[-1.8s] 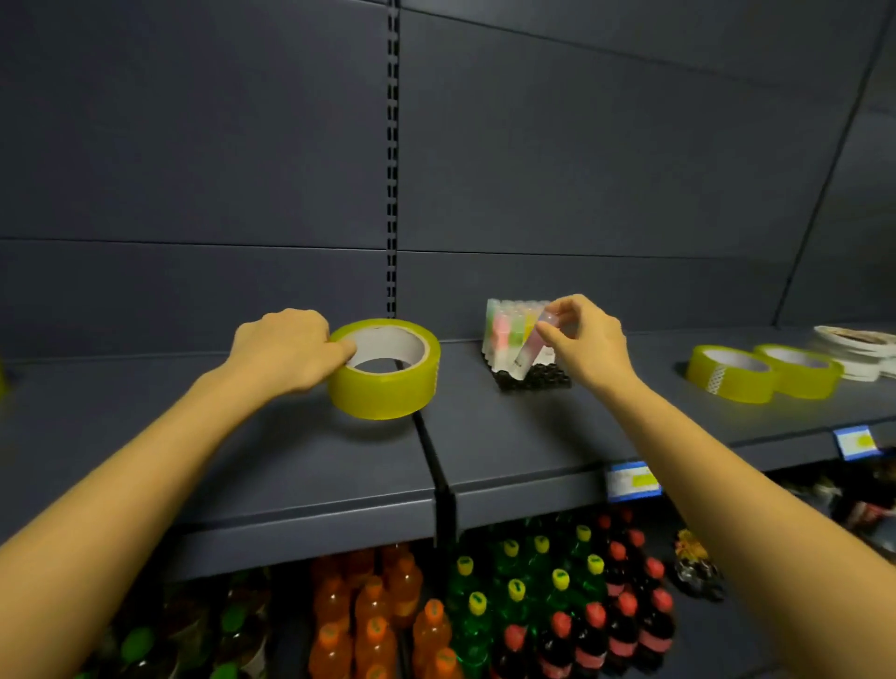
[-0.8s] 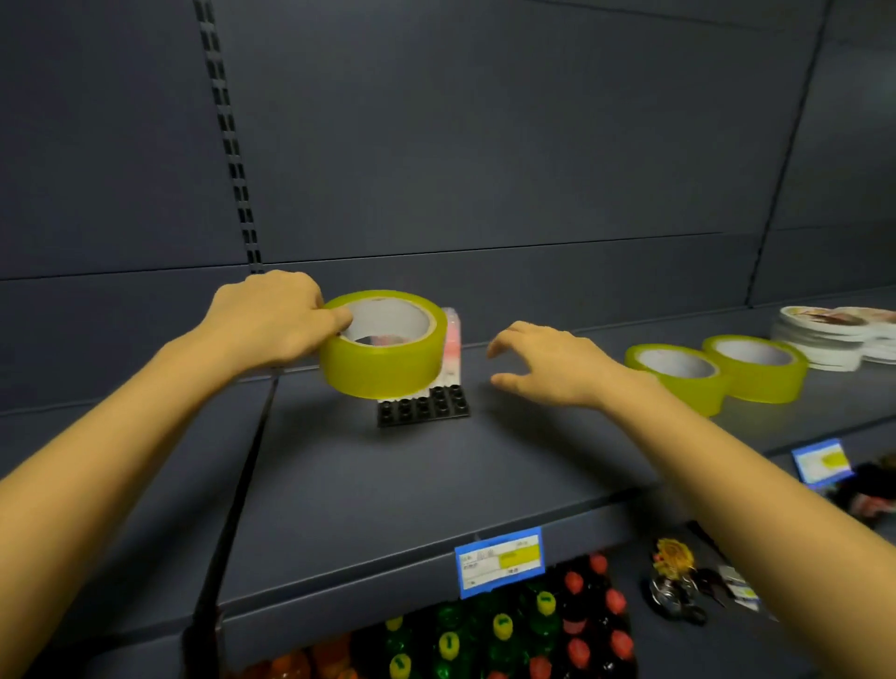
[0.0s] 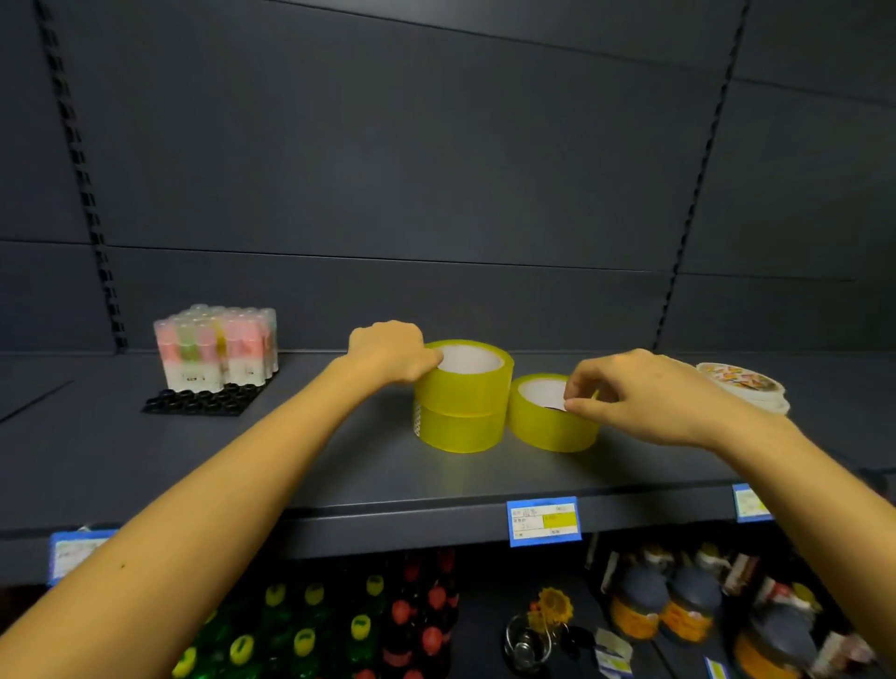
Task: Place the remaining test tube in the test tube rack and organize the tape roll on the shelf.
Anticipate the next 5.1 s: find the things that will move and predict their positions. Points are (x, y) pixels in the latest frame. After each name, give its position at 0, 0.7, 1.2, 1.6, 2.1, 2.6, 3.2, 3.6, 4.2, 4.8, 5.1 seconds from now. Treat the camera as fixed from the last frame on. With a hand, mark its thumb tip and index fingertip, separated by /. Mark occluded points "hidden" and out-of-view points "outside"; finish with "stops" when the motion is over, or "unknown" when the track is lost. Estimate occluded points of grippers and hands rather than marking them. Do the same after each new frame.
teal and white tube: hidden hidden outside outside outside outside outside outside outside (132, 399) (196, 372)
pink and white tube: hidden hidden outside outside outside outside outside outside outside (44, 374) (157, 357)
left hand: (438, 342)/(411, 360) outside outside outside outside outside outside outside outside (69, 360)/(72, 336) (173, 343)/(172, 332)
right hand: (559, 400)/(560, 400) (138, 397)/(159, 389) outside outside outside outside outside outside outside (154, 372)/(160, 355) (216, 349)/(221, 333)

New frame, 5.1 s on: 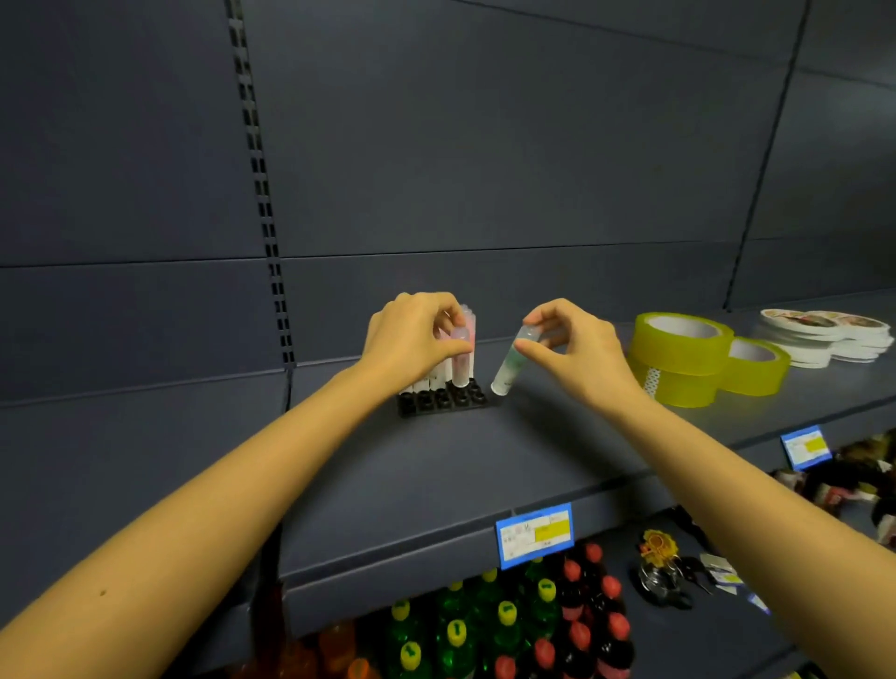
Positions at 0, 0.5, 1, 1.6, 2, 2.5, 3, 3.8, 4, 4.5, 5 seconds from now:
teal and white tube: (514, 361) (497, 337) (480, 350) stops
left hand: (468, 340)/(460, 330) (473, 328)/(458, 316) (453, 325)/(456, 305) (346, 359)/(342, 348) outside unknown
right hand: (517, 340)/(525, 324) (500, 319)/(506, 303) (477, 328)/(482, 315) (482, 309)/(452, 286) (200, 428)/(163, 399) outside outside outside outside outside outside

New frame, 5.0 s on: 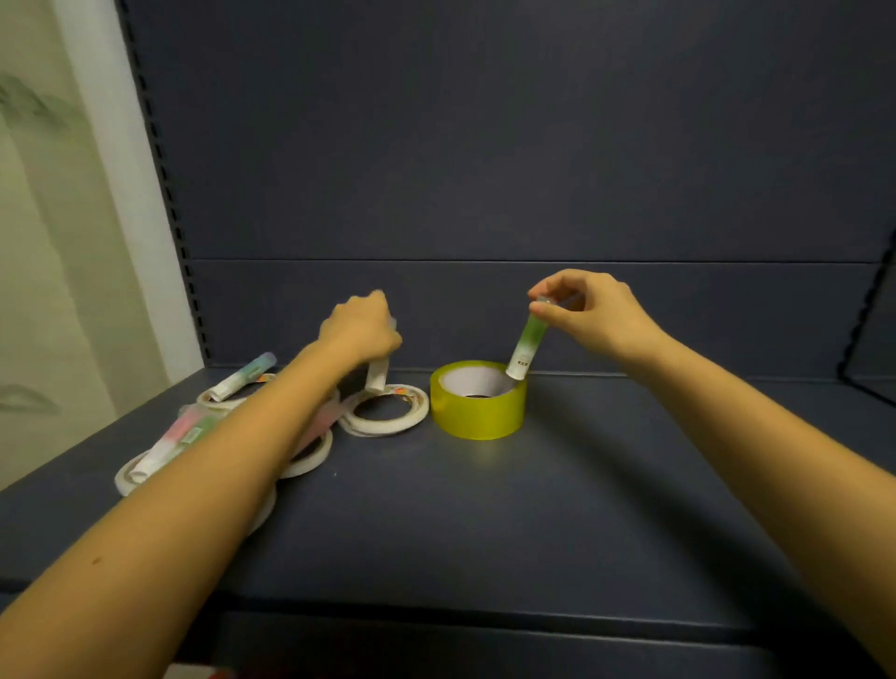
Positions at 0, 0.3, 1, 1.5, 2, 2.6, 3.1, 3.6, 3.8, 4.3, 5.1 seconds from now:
green and white tube: (529, 342) (654, 355) outside outside outside outside outside outside hidden hidden hidden
green and white tube: (379, 361) (527, 326) outside outside outside outside outside outside hidden hidden hidden
left hand: (395, 330)/(378, 315) (554, 309)/(533, 289) outside outside outside outside outside outside outside (799, 633)/(718, 625) (376, 476)/(359, 489)
right hand: (530, 301)/(527, 294) (662, 311)/(660, 301) outside outside outside outside outside outside outside outside/(894, 475) (534, 368)/(543, 351)

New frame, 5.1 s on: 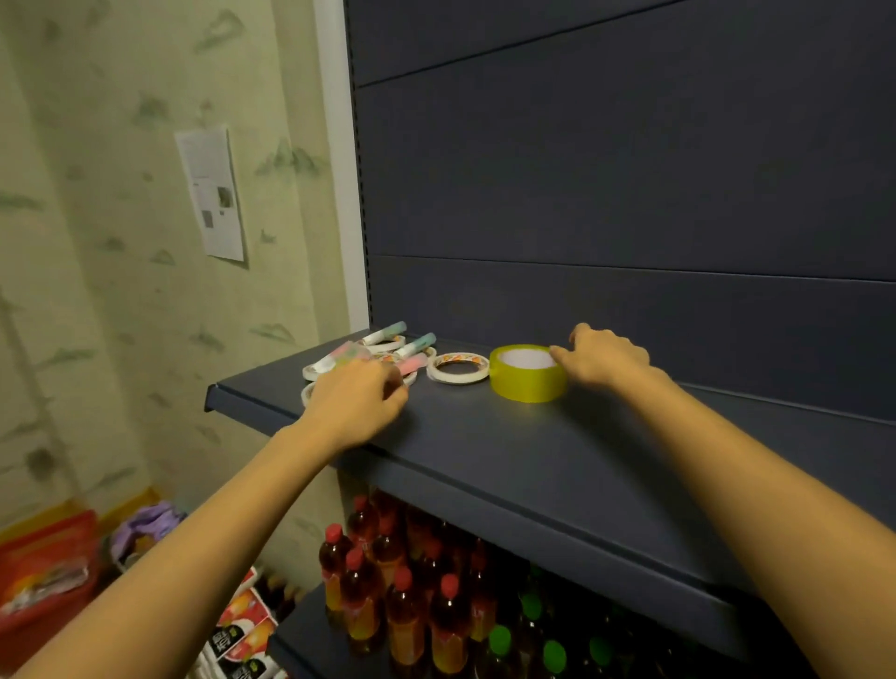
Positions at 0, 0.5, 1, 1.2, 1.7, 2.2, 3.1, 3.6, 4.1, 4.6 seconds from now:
wide yellow tape roll: (528, 372) (539, 366) (587, 364) (601, 380) (778, 454) outside hidden hidden hidden hidden
thin white tape ring: (459, 365) (459, 365) (458, 366) (457, 361) (588, 355) outside hidden hidden hidden hidden
left hand: (405, 378)/(400, 388) (433, 327)/(432, 332) (451, 355)/(443, 343) (446, 341)/(447, 333) (579, 340)/(559, 338) outside unknown
right hand: (551, 345)/(577, 338) (564, 352)/(575, 364) (612, 348)/(620, 365) (628, 361)/(637, 379) (836, 439)/(854, 472) unknown

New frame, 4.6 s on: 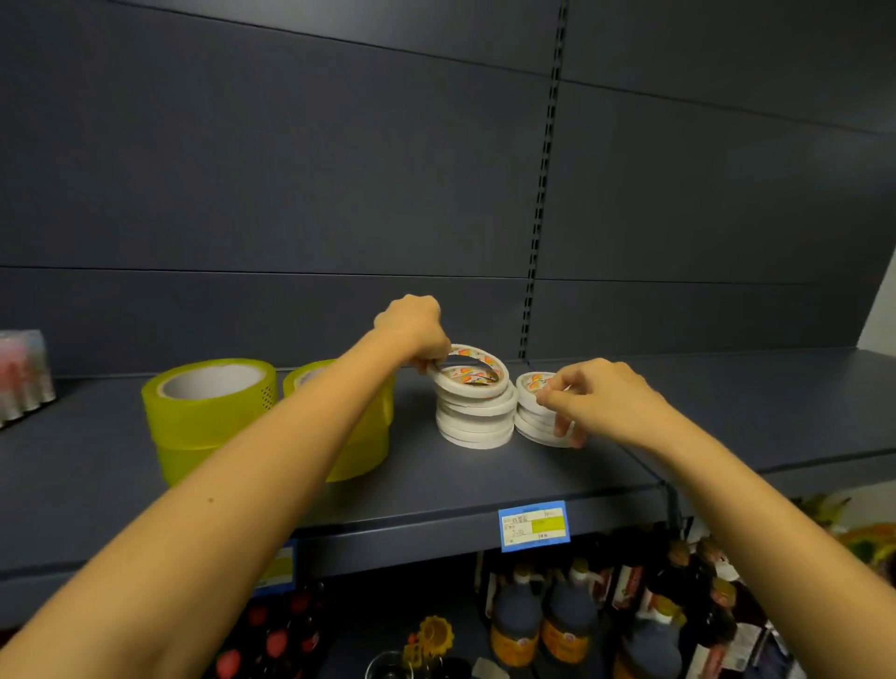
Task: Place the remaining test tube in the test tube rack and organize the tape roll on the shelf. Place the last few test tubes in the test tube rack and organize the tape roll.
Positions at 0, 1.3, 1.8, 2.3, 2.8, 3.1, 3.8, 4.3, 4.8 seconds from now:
right hand: (537, 388)/(541, 414) outside outside outside outside outside outside outside outside

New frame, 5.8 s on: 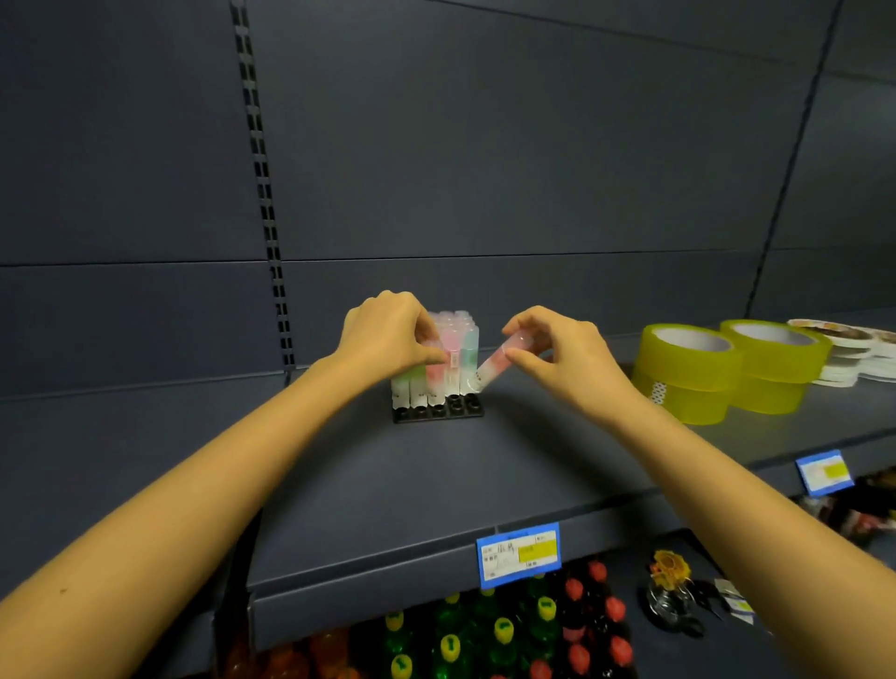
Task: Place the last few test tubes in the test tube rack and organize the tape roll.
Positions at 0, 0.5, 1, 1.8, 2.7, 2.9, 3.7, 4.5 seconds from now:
pink and white tube: (504, 357) (462, 370) (461, 369) hidden hidden hidden hidden hidden
left hand: (452, 348)/(437, 334) (448, 330)/(428, 328) (368, 323)/(357, 326) unknown
right hand: (507, 350)/(502, 331) (459, 349)/(468, 329) (459, 332)/(446, 320) outside unknown

